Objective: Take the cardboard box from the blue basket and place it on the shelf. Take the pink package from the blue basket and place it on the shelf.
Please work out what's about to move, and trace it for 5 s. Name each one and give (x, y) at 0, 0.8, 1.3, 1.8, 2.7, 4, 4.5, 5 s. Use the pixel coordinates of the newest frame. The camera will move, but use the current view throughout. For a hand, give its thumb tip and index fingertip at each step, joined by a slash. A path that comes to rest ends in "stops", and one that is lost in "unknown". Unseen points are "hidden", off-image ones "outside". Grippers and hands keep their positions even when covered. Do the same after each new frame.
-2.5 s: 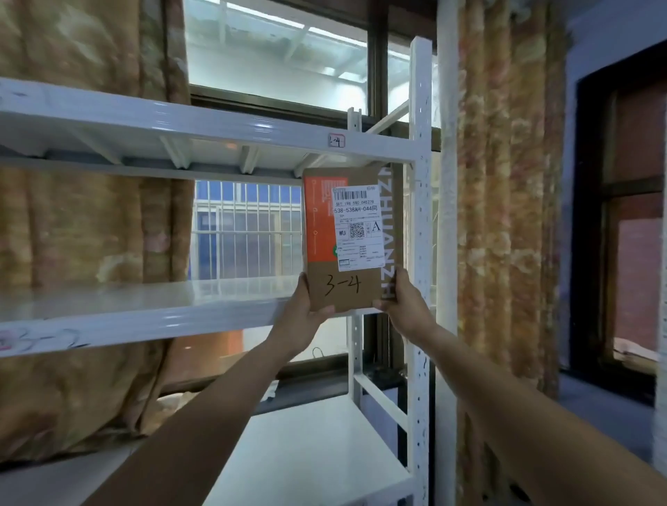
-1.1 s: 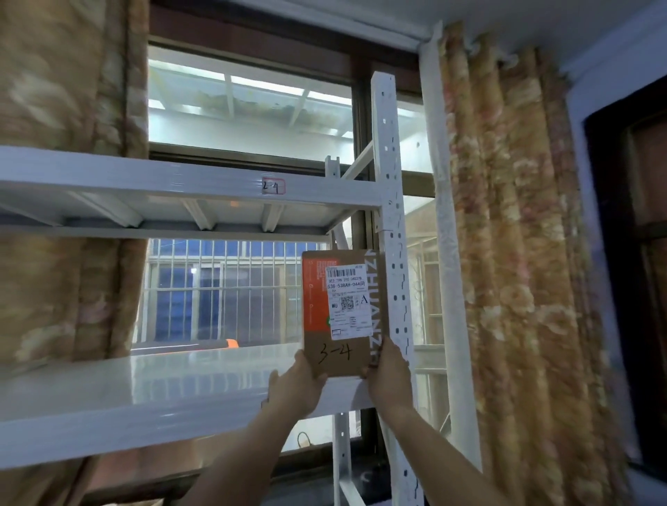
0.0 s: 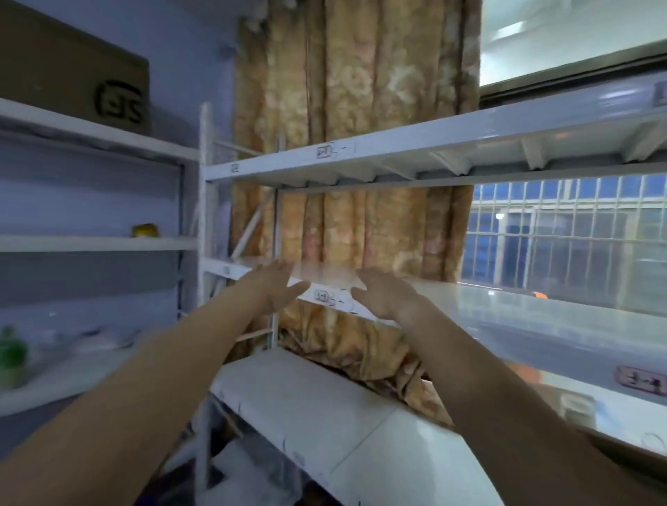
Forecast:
pink bubble mailer marked 2-2: hidden outside outside outside outside (107, 324) (125, 203) (159, 184)
left hand: (307, 283)/(292, 259) outside (38, 474)/(23, 476) outside outside (89, 331)/(93, 312) (115, 218)/(109, 188) (155, 204)/(147, 175)
right hand: (352, 287)/(357, 267) (40, 423)/(61, 405) (84, 458)/(98, 455) outside outside (114, 333)/(115, 329) (143, 222)/(152, 214) (187, 207)/(193, 195)

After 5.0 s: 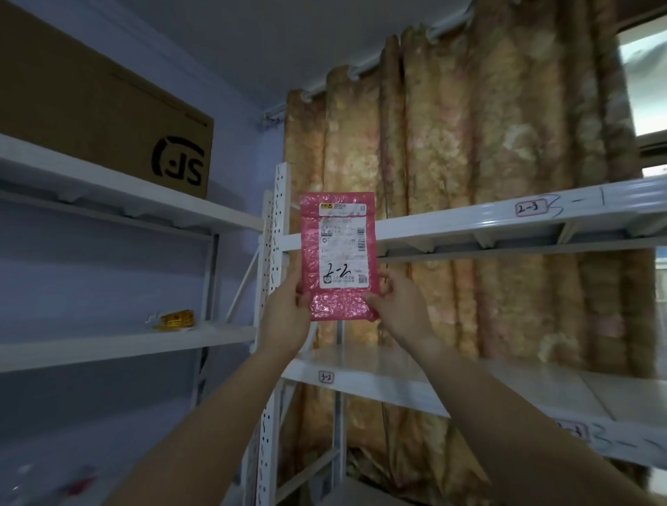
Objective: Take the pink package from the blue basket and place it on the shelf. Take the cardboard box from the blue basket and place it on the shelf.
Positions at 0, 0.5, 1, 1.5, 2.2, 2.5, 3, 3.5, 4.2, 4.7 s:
pink bubble mailer marked 2-2: (339, 256) (322, 221) (317, 217) (332, 230) (346, 226) stops
left hand: (309, 288)/(305, 242) (303, 238)/(299, 226) (305, 217)/(311, 206) (322, 224)/(327, 234) (285, 229)/(285, 219) (260, 230)/(252, 216) outside/(103, 476) outside outside outside
right hand: (359, 291)/(364, 272) (342, 241)/(345, 218) (334, 214)/(340, 212) (347, 216)/(366, 222) (300, 225)/(306, 211) (279, 228)/(286, 218) (162, 505)/(171, 475) outside outside outside

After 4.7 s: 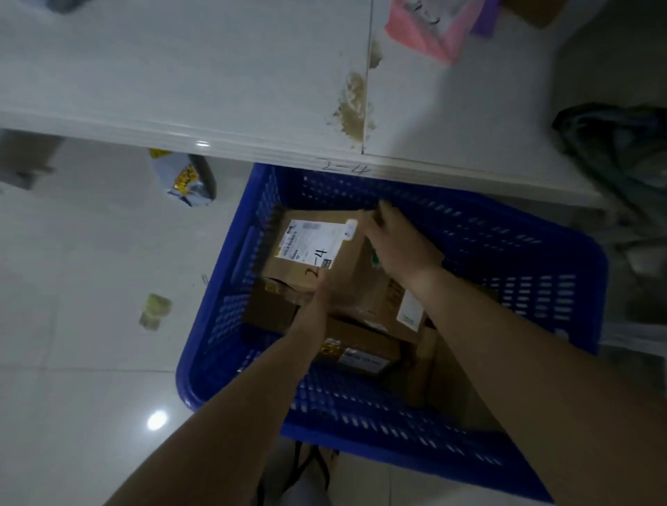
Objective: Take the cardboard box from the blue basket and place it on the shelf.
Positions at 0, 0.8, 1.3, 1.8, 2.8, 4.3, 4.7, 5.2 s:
cardboard box marked 2-4: (318, 256) (524, 270) hidden hidden hidden hidden hidden hidden
left hand: (322, 270)/(322, 292) (484, 430)/(428, 283) unknown
right hand: (360, 208)/(370, 203) (567, 392)/(583, 351) unknown

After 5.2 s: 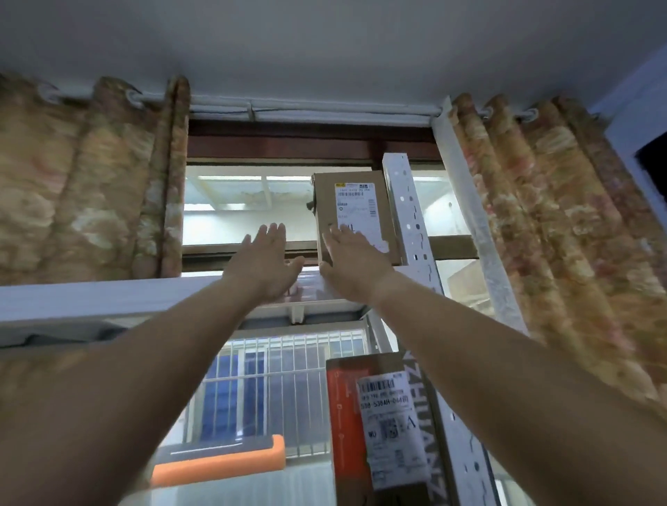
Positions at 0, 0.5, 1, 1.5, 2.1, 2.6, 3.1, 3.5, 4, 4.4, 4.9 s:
left hand: (300, 255)/(280, 220) (5, 323)/outside unknown
right hand: (323, 256)/(327, 230) (83, 300)/(105, 270) unknown

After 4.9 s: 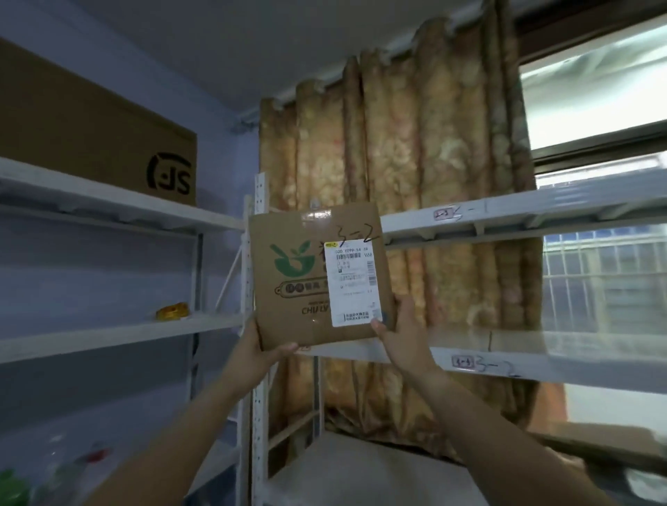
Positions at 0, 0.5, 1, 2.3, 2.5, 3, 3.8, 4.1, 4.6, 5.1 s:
cardboard box with green logo, marked 3-2: (321, 275) (452, 243) (478, 259) (357, 293) (353, 302) (306, 303) (297, 305) stops
left hand: (298, 346)/(272, 304) (435, 314)/(404, 276) (465, 325)/(427, 283) (337, 325)/(322, 298) (332, 330)/(318, 309) (287, 327)/(272, 308) (280, 328)/(263, 312) (274, 329)/(264, 313) (281, 337)/(278, 318) (227, 390)/(218, 369)
right hand: (372, 320)/(386, 297) (532, 295)/(534, 254) (552, 319)/(554, 275) (377, 323)/(385, 299) (370, 330)/(379, 308) (323, 334)/(331, 316) (303, 335)/(323, 311) (320, 322)/(328, 315) (324, 332)/(330, 319) (287, 369)/(287, 356)

